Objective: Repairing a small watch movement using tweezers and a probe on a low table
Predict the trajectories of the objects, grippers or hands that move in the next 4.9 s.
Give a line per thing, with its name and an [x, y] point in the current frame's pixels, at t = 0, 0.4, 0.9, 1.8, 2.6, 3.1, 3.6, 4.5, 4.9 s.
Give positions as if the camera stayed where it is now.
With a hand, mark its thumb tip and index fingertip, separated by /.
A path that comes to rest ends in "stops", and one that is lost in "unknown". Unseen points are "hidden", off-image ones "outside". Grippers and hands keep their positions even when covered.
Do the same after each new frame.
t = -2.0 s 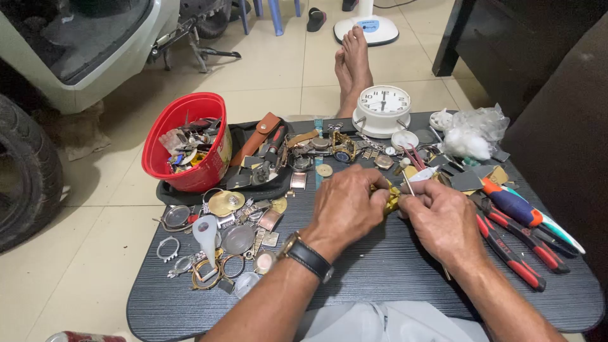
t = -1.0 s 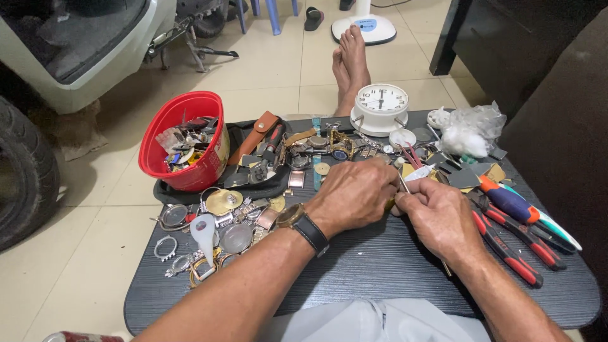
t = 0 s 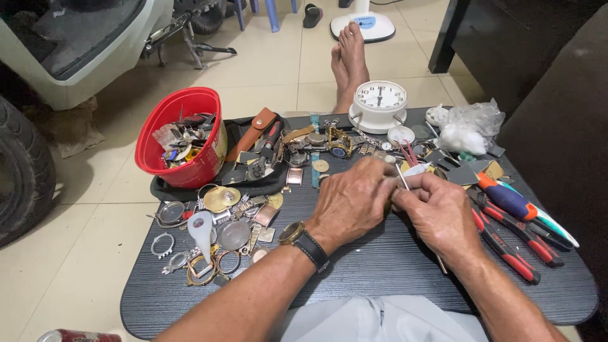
small metal hammer: [407, 187] [409, 186] [413, 186] [424, 188] [443, 187] [429, 189] [419, 191] stops
thin metal pin punch: hidden hidden hidden [351, 189] [352, 188] [352, 188] [354, 180] [359, 165] [365, 168]
left hand: [387, 180]/[390, 174] [357, 176]/[365, 174] [360, 186]/[361, 183] [361, 187]/[360, 189] [363, 187]/[361, 189] [360, 188]/[361, 188] [345, 175]/[345, 148] [356, 172]/[362, 159] [368, 173]/[362, 165]
right hand: [395, 199]/[395, 190] [397, 191]/[396, 192] [403, 192]/[403, 192] [418, 196]/[411, 198] [431, 186]/[420, 185] [411, 194]/[412, 193] [387, 189]/[406, 194] [398, 185]/[408, 194] [397, 190]/[407, 193]

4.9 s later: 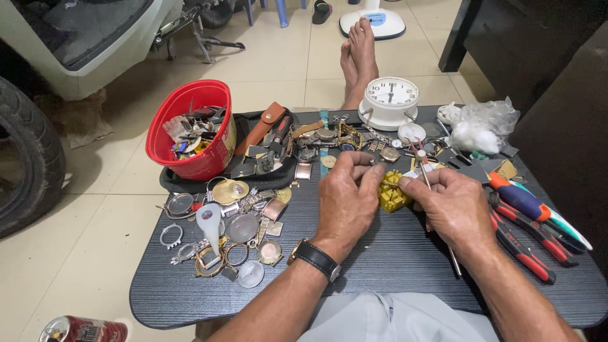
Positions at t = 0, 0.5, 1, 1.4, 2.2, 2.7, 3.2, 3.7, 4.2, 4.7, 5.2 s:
small metal hammer: [428, 185] [429, 185] [429, 186] [427, 185] [429, 153] [421, 153] [466, 160] [454, 173] [453, 172] [436, 170] [425, 170]
metal link watch band: [391, 184] [391, 184] [392, 185] [393, 186] [405, 187] [407, 187] [403, 187] [401, 185] [401, 187] [388, 188] [386, 188]
thin metal pin punch: [373, 162] [375, 161] [376, 161] [378, 160] [392, 166] [395, 166] [387, 165] [377, 164] [380, 165] [371, 163] [370, 163]
left hand: [377, 167]/[371, 160] [377, 165]/[372, 159] [379, 166]/[373, 161] [382, 165]/[378, 159] [390, 176]/[389, 177] [391, 177]/[394, 175] [385, 173]/[385, 174] [378, 173]/[377, 176] [382, 174]/[380, 178] [372, 169]/[377, 173] [371, 170]/[376, 175]
right hand: [405, 186]/[415, 190] [406, 185]/[416, 189] [406, 186]/[416, 190] [406, 186]/[415, 190] [431, 166]/[430, 152] [430, 165]/[425, 153] [457, 176]/[451, 155] [451, 191]/[450, 178] [451, 192]/[442, 185] [393, 185]/[421, 182] [390, 190]/[404, 192]

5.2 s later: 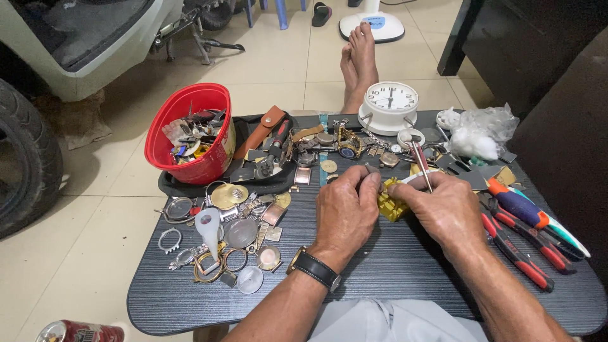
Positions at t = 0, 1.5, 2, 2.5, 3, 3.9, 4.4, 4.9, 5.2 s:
small metal hammer: [426, 176] [424, 175] [422, 176] [420, 175] [420, 176] [451, 160] [446, 156] [427, 183] [427, 189]
yellow slotted holder block: [391, 199] [394, 199] [394, 199] [395, 198] [396, 199] [405, 200] stops
metal link watch band: [387, 193] [391, 192] [392, 192] [395, 192] [397, 192] [408, 193] stops
thin metal pin punch: [371, 168] [376, 170] [379, 169] [383, 170] [386, 171] [400, 174] [401, 172] hidden hidden
left hand: [371, 175]/[376, 180] [379, 179]/[381, 177] [381, 178]/[383, 178] [383, 179]/[388, 174] [384, 180]/[387, 177] [396, 184]/[397, 178] [397, 184]/[397, 178] [394, 186]/[391, 192] [390, 178]/[391, 179]
right hand: [391, 195]/[404, 197] [398, 198]/[404, 199] [403, 198]/[406, 200] [408, 192]/[410, 201] [411, 193]/[411, 201] [464, 183]/[455, 202] [460, 184]/[460, 174] [445, 197]/[450, 196] [422, 207]/[423, 196]

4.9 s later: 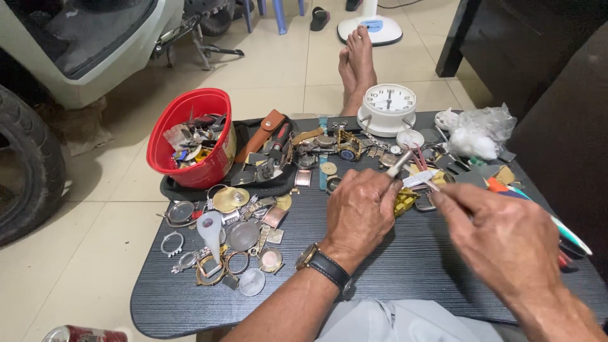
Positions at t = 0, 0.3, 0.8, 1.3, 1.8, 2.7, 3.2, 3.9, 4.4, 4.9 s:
small metal hammer: [427, 182] [427, 189] [422, 176] [430, 186] [424, 173] [448, 171] [439, 176] stops
metal link watch band: [409, 194] [408, 192] [404, 184] [405, 190] [404, 186] [412, 180] [406, 180] [398, 182] [398, 185] [398, 187]
left hand: [394, 186]/[391, 192] [390, 178]/[392, 179] [393, 190]/[388, 190] [393, 193]/[388, 192] [399, 193]/[396, 195] [388, 194]/[397, 172] [395, 185]/[395, 183] [380, 185]/[381, 181] [378, 193]/[383, 186] [379, 192]/[383, 186]
right hand: [445, 197]/[450, 196] [422, 207]/[424, 196] [421, 190]/[425, 192] [423, 201]/[425, 200] [415, 189]/[419, 189] [433, 175]/[428, 170] [425, 178]/[415, 174] [414, 189]/[408, 185] stops

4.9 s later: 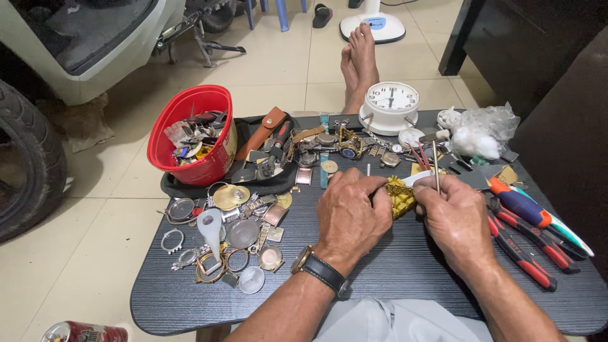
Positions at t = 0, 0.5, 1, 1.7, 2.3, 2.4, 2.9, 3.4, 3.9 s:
small metal hammer: [437, 174] [434, 174] [431, 175] [439, 177] [442, 179] [439, 181] [453, 181] [444, 182] [442, 182]
right hand: [418, 190]/[414, 186] [415, 192]/[411, 191] [413, 189]/[411, 192] [423, 189]/[418, 196] [428, 193]/[421, 196] [429, 195]/[422, 201] [441, 197]/[433, 191] [427, 198]/[421, 194] [427, 197]/[423, 193]

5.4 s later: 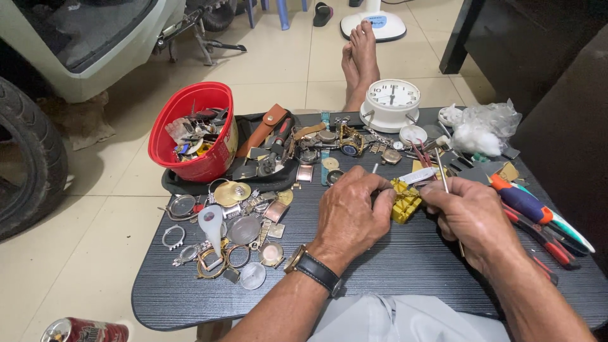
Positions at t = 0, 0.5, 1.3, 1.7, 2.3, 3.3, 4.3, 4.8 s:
small metal hammer: [444, 179] [440, 180] [434, 178] [434, 176] [435, 178] [435, 172] [429, 189] [434, 186]
thin metal pin punch: [375, 169] [369, 166] [379, 167] [380, 170] [383, 171] [396, 176] [396, 178] [402, 185]
left hand: [387, 193]/[385, 193] [381, 188]/[383, 189] [382, 179]/[382, 169] [383, 181]/[381, 173] [384, 183]/[385, 176] [394, 185]/[397, 182] [393, 188]/[395, 188] [398, 197]/[402, 190]
right hand: [427, 192]/[424, 196] [413, 191]/[417, 201] [414, 186]/[412, 198] [414, 186]/[413, 198] [414, 188]/[412, 196] [444, 191]/[431, 198] [450, 212]/[448, 210] [457, 211]/[453, 212]

